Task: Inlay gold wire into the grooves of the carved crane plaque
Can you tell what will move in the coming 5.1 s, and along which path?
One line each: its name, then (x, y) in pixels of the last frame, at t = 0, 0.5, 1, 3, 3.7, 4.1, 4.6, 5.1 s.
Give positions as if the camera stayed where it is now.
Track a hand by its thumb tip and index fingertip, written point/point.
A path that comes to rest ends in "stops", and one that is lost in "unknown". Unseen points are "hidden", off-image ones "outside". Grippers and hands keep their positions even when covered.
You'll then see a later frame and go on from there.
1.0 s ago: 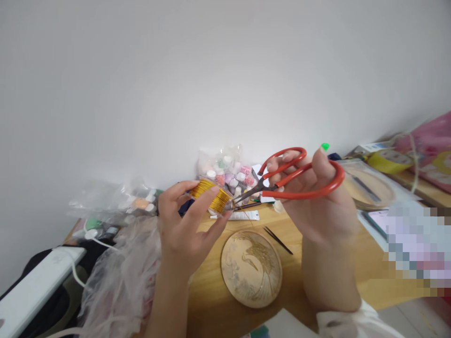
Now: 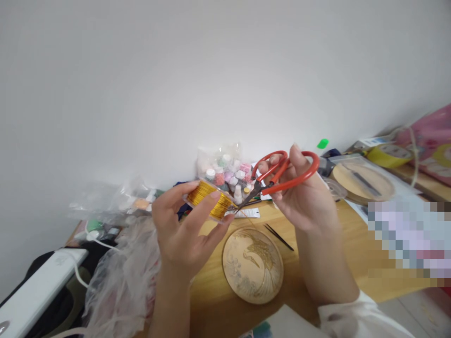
spool of gold wire: (211, 200) (212, 200) (214, 195) (208, 187) (209, 187) (204, 186) stops
red-handled scissors: (273, 180) (271, 178) (263, 173) (332, 226) (335, 257) (324, 247) (328, 223) (328, 216)
left hand: (221, 208)/(221, 190) (224, 209)/(221, 195) (221, 205)/(222, 189) (216, 198)/(216, 180) (216, 197)/(215, 178) (211, 197)/(212, 175) (212, 197)/(211, 175) (212, 196)/(208, 178)
right hand: (296, 132)/(274, 164) (277, 135)/(271, 164) (264, 139)/(264, 163) (335, 231)/(331, 233) (336, 250)/(347, 259) (332, 247)/(329, 242) (334, 228)/(329, 221) (329, 213)/(325, 207)

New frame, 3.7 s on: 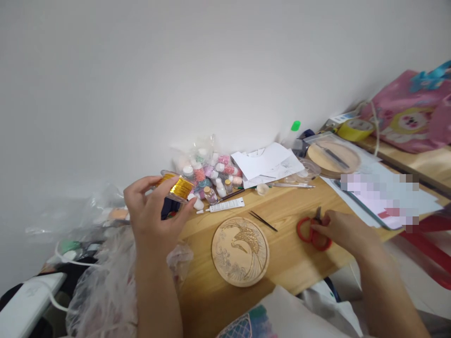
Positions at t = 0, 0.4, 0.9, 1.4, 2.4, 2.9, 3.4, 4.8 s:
spool of gold wire: (178, 187) (172, 186) (172, 186) (173, 186) (125, 212) (123, 215) (181, 201) hidden
red-handled scissors: (314, 230) (305, 223) (307, 201) (306, 194) (310, 197) stops
crumpled translucent plastic bag: (118, 286) (118, 286) (118, 286) (118, 286) (118, 286) (118, 286) (118, 286) (131, 313)
left hand: (189, 195)/(181, 176) (185, 195)/(176, 174) (185, 196)/(174, 174) (185, 195)/(173, 177) (140, 229)/(99, 223) (147, 233)/(15, 243) (153, 235)/(137, 219) (135, 257)/(142, 258)
right hand: (314, 223)/(323, 230) (311, 222)/(308, 218) (311, 204)/(307, 199) (306, 191)/(303, 186) (118, 238)/(85, 196) (133, 254)/(77, 198) (187, 214)/(165, 196) unknown

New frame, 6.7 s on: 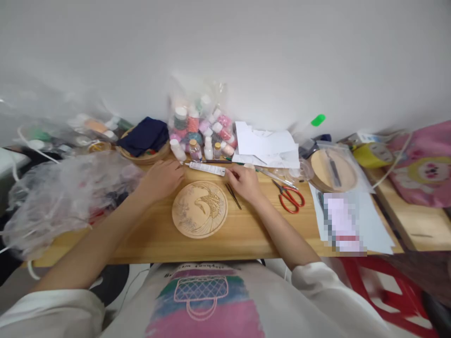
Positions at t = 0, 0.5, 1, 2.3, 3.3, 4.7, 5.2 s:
cut length of gold wire: hidden hidden (227, 154) outside (200, 21) (204, 29) (246, 57)
left hand: (181, 175)/(181, 178) (206, 174)/(204, 179) (210, 147)/(210, 153) outside outside/(117, 10) unknown
right hand: (227, 171)/(227, 178) (219, 179)/(224, 185) (232, 157)/(228, 158) outside/(232, 20) (277, 41)/(270, 59) (290, 65)/(281, 79) (256, 60)/(249, 73)

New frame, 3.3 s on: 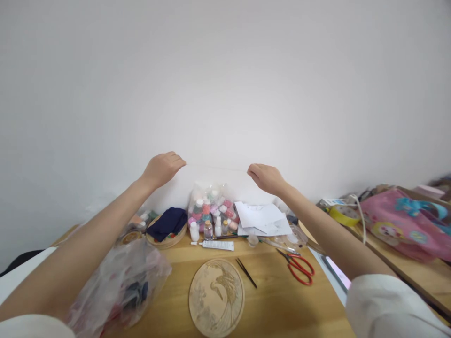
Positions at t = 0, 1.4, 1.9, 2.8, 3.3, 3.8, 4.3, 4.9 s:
cut length of gold wire: (217, 168) (217, 168) (238, 178) (232, 182) (236, 184) (236, 182) (236, 180) (233, 177)
right hand: (250, 172)/(249, 175) (259, 178)/(257, 182) (243, 180)/(241, 183) (250, 185)/(252, 190) (240, 186)/(239, 189) (237, 183)/(236, 190) (236, 182)/(237, 186) (243, 180)/(246, 185)

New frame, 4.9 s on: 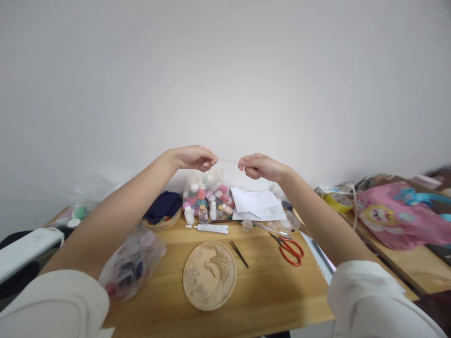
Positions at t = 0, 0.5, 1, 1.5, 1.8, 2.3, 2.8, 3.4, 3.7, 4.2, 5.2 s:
cut length of gold wire: (228, 161) (227, 164) (227, 167) (227, 170) (253, 162) (288, 140) (292, 170) (260, 190) (271, 183) (267, 193) (311, 191)
left hand: (221, 159)/(216, 165) (199, 160)/(197, 166) (190, 165)/(179, 168) (188, 170)/(176, 171) (186, 157)/(189, 162) (227, 171)/(224, 175) (241, 164)/(241, 168) (256, 185)/(253, 185) (253, 187)/(251, 193) (252, 189)/(250, 194) (263, 193)/(264, 201)
right hand: (238, 165)/(242, 170) (256, 169)/(260, 175) (266, 171)/(270, 176) (268, 176)/(273, 181) (273, 165)/(270, 171) (265, 172)/(259, 175) (257, 178)/(253, 178) (248, 189)/(249, 196) (245, 195)/(248, 201) (259, 193)/(256, 190) (276, 197)/(277, 202)

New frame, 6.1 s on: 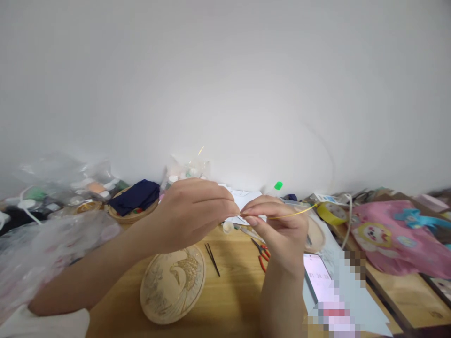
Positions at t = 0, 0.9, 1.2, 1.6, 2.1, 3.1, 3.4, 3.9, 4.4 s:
cut length of gold wire: (289, 215) (307, 218) (304, 216) (271, 251) outside outside outside outside (205, 334)
round wooden crane plaque: (173, 282) (173, 282) (173, 282) (173, 282) (173, 282) (175, 269) (179, 263) stops
black tweezers: (212, 259) (212, 259) (212, 259) (212, 259) (212, 259) (212, 259) (212, 259) (225, 252) (226, 252)
left hand: (227, 206)/(237, 217) (192, 188)/(198, 195) (167, 185)/(173, 195) (145, 225)/(144, 230) (156, 302)/(158, 321) (156, 274)/(150, 296) (160, 259)/(157, 274) (149, 265)/(151, 274) (146, 284)/(145, 298)
right hand: (243, 216)/(245, 216) (273, 210)/(276, 214) (269, 212)/(269, 215) (270, 241)/(274, 246) outside (206, 266)/(197, 251) (209, 282)/(204, 269) (233, 267)/(229, 260) (211, 266)/(202, 248)

